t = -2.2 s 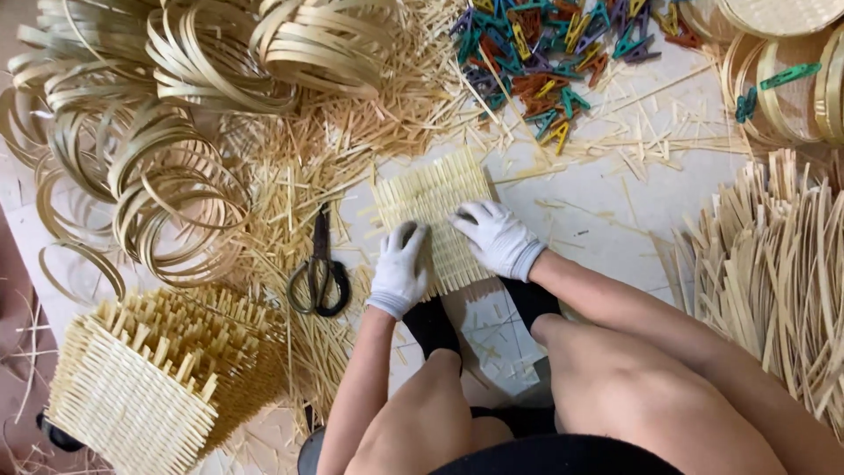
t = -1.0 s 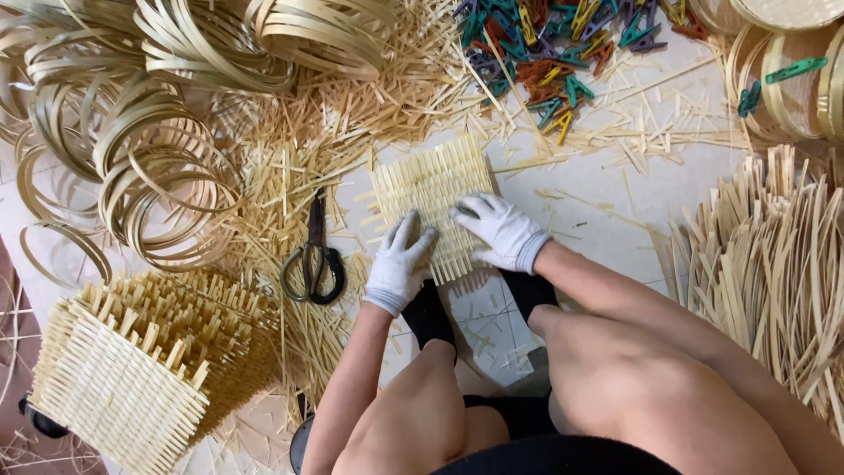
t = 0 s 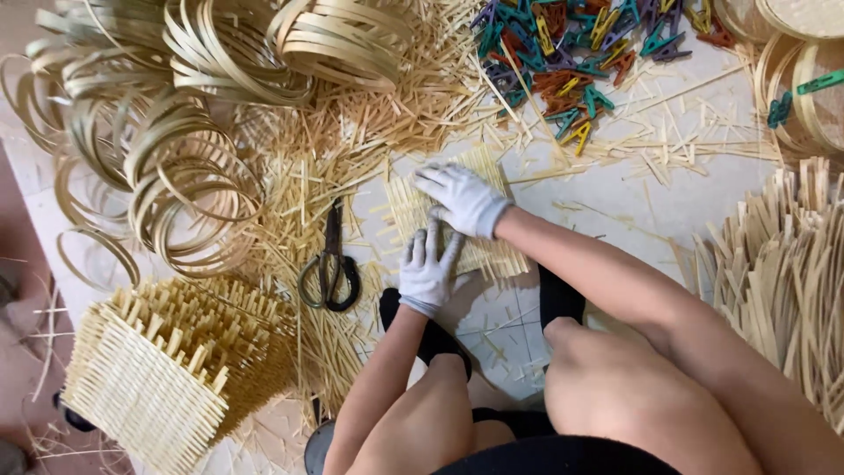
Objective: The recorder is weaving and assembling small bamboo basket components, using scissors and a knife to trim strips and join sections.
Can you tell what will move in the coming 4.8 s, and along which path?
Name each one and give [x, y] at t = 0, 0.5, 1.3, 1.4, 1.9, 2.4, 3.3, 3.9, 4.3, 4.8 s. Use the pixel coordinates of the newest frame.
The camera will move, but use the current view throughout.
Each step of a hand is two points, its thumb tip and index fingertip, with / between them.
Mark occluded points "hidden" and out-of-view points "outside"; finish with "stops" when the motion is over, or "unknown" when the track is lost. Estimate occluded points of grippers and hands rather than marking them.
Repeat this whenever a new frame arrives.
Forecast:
thin bamboo ring: [206, 190] [206, 190] [206, 190] [206, 190] [206, 190] [206, 190] [206, 190] [190, 203] [332, 275] [451, 262]
left hand: [469, 269]/[458, 231] [473, 272]/[454, 227] [422, 243]/[416, 222] [422, 244]/[415, 225] [419, 242]/[390, 244] [376, 287]/[397, 291] [352, 363]/[326, 357] [229, 232]/[237, 233] [321, 289]/[332, 287] [396, 272]/[375, 238]
right hand: [435, 216]/[423, 179] [449, 216]/[445, 177] [483, 222]/[485, 205] [484, 225]/[486, 206] [450, 269]/[422, 205] [451, 279]/[428, 209] [453, 280]/[430, 210] [455, 285]/[432, 212] [455, 276]/[433, 209] [484, 227]/[470, 215]

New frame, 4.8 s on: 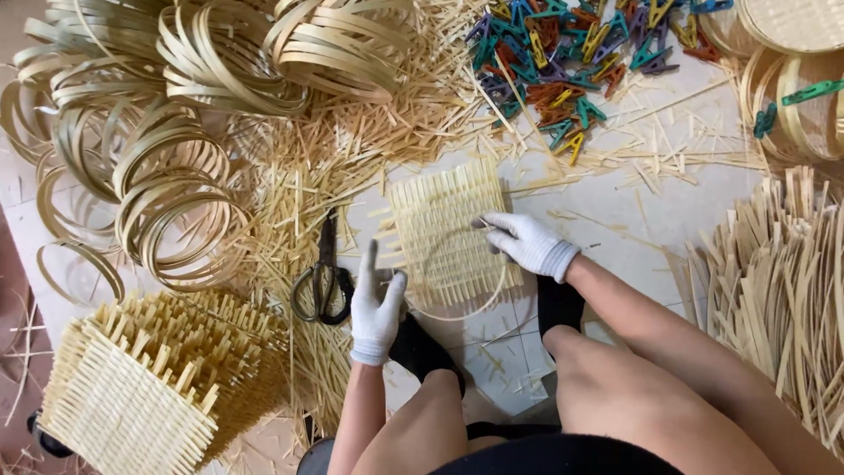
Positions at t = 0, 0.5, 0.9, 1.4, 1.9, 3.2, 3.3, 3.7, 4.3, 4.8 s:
woven bamboo mat: [452, 232] [452, 232] [452, 232] [462, 239] [462, 252] [472, 258] [473, 265] stops
thin bamboo ring: [456, 270] [456, 236] [458, 230] [462, 238] [466, 258] [474, 257] [474, 264] [474, 259] [474, 266] [470, 259]
left hand: [402, 280]/[381, 246] [410, 250]/[398, 232] [415, 244]/[404, 227] [419, 250]/[402, 225] [427, 273]/[416, 245] [443, 221]/[450, 208] [447, 227]/[450, 215] [445, 219]/[448, 212] [437, 242]/[437, 222] [425, 237]/[422, 223]
right hand: [487, 237]/[473, 226] [493, 216]/[493, 200] [493, 210]/[492, 192] [495, 212]/[493, 197] [505, 235]/[502, 222] [483, 213]/[473, 204] [481, 218]/[471, 208] [462, 206]/[466, 201] [456, 209]/[459, 203] [433, 214]/[446, 216]

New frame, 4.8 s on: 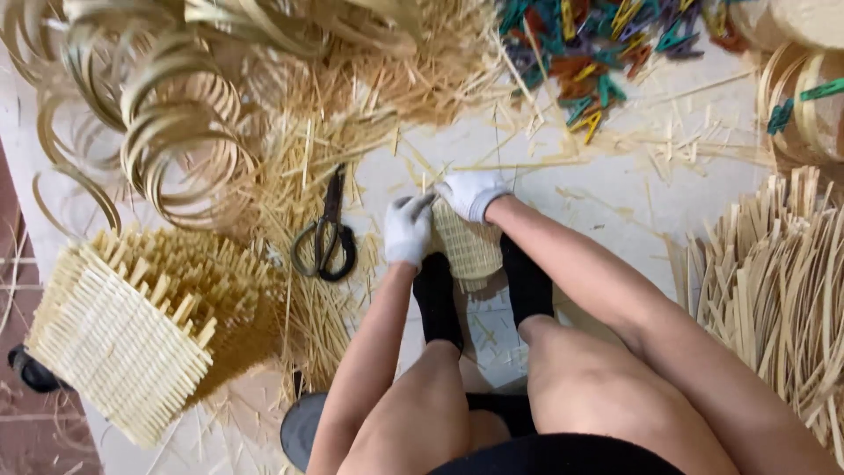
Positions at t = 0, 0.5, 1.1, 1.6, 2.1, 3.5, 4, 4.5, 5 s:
woven bamboo mat: [467, 237] [470, 236] [475, 234] [468, 255] [468, 257] [449, 185] [450, 172] [467, 158] [469, 165]
thin bamboo ring: [470, 235] [470, 238] [474, 238] [469, 256] [470, 258] [448, 193] [453, 175] [467, 163] [472, 171]
round wooden mold with block handle: hidden hidden hidden hidden hidden [426, 178] [452, 149] [472, 137] [478, 146]
left hand: [425, 210]/[423, 197] [478, 277]/[493, 286] [443, 216]/[442, 215] [439, 219]/[442, 216] [428, 225]/[425, 217] [408, 230]/[413, 202] [425, 196]/[418, 181] [435, 174]/[440, 158] [434, 186]/[435, 174]
right hand: [436, 188]/[448, 192] [402, 232]/[430, 228] [510, 192]/[512, 201] [445, 206]/[449, 205] [444, 207]/[451, 207] [478, 188]/[478, 157] [481, 165]/[478, 147] [497, 148]/[497, 135] [513, 160]/[509, 148]

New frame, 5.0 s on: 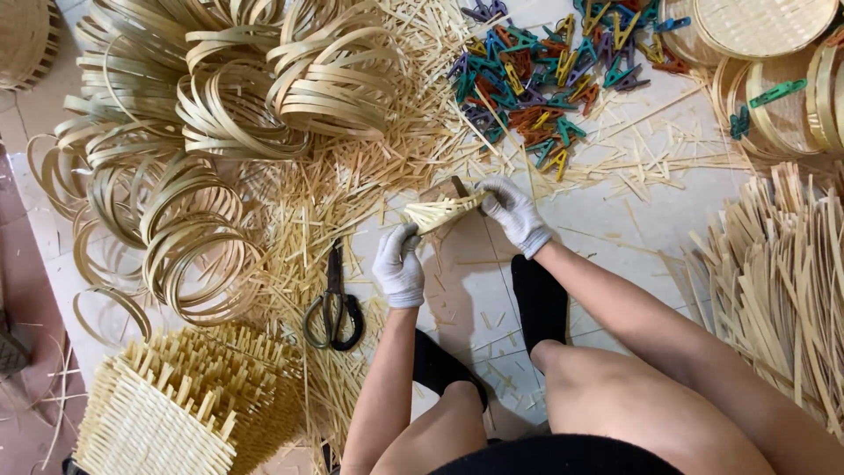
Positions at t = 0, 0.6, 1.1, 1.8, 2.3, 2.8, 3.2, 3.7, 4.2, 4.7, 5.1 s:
woven bamboo mat: [442, 212] [465, 236] [469, 245] [475, 231] [473, 230] [446, 226] [431, 236] [452, 268] [436, 288] [443, 270] [444, 275]
thin bamboo ring: [446, 218] [467, 238] [471, 248] [478, 233] [476, 232] [447, 227] [433, 239] [457, 269] [440, 292] [451, 279] [460, 268]
black scissors: [334, 298] [334, 298] [334, 298] [334, 298] [334, 298] [344, 299] [367, 327] [389, 293] [397, 282] [399, 294] [297, 350]
round wooden mold with block handle: [447, 194] [465, 237] [467, 247] [475, 233] [472, 231] [445, 224] [437, 220] [452, 242] [440, 261] [434, 267] [431, 270]
left hand: [412, 237]/[411, 227] [429, 311]/[426, 297] [421, 273]/[417, 270] unknown
right hand: [483, 201]/[478, 190] [478, 256]/[481, 233] [459, 272]/[454, 227] [453, 248]/[457, 200] [453, 249]/[455, 199] [487, 261]/[473, 245] [476, 245]/[469, 242] [472, 261]/[464, 243] [465, 289]/[427, 260] [445, 316]/[417, 283] [449, 295]/[422, 269]

